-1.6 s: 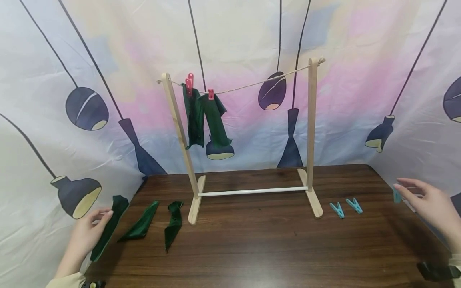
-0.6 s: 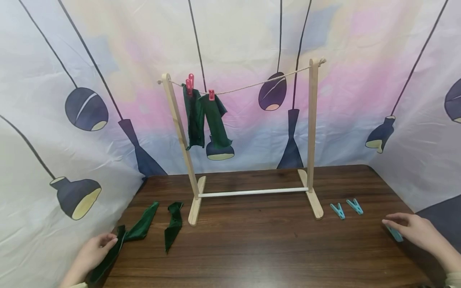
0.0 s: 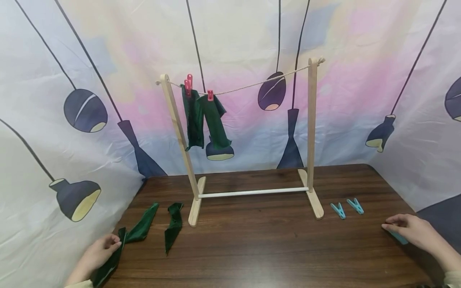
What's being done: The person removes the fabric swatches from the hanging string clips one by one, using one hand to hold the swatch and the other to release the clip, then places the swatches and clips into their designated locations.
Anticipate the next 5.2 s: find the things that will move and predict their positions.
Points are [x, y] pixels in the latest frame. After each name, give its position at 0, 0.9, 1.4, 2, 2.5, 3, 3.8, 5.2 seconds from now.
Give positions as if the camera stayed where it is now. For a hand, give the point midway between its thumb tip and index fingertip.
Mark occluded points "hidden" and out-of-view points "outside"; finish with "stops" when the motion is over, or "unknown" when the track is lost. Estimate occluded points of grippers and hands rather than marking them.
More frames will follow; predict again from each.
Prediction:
left hand: [113, 244] [112, 232] [133, 217] [169, 199] [184, 193] [188, 180] [184, 145] [201, 109]
right hand: [381, 225] [383, 215] [365, 199] [331, 189] [310, 187] [294, 170] [267, 121] [199, 90]

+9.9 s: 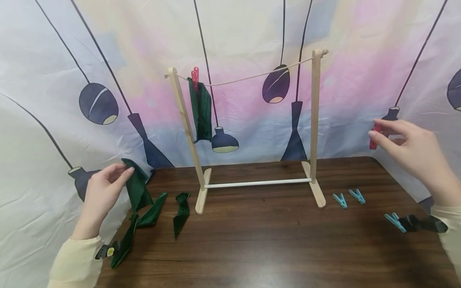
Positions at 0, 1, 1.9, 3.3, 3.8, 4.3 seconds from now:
green fabric swatch: [138, 187] [151, 230] [157, 234] [158, 232] [158, 232] [162, 227]
red clothespin: [375, 137] [377, 194] [373, 218] [368, 210] [368, 210] [370, 220]
left hand: [123, 168] [142, 215] [158, 218] [163, 219] [164, 219] [162, 213]
right hand: [369, 129] [368, 188] [362, 210] [357, 212] [357, 211] [358, 205]

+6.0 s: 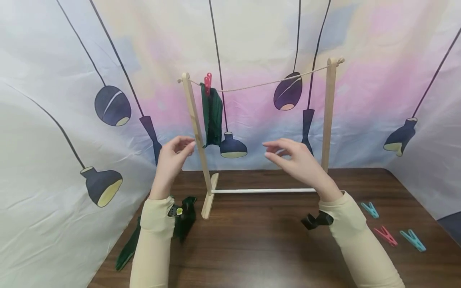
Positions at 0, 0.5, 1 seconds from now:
left hand: [188, 141] [185, 116] [190, 109]
right hand: [259, 151] [238, 114] [222, 86]

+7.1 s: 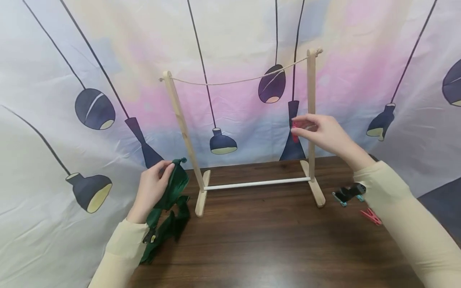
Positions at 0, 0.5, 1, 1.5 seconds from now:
green fabric swatch: [173, 187] [173, 214] [174, 223] [180, 227]
red clothespin: [295, 130] [328, 157] [347, 180] [351, 198]
left hand: [168, 165] [163, 189] [169, 202] [178, 207]
right hand: [287, 126] [320, 152] [338, 174] [340, 192]

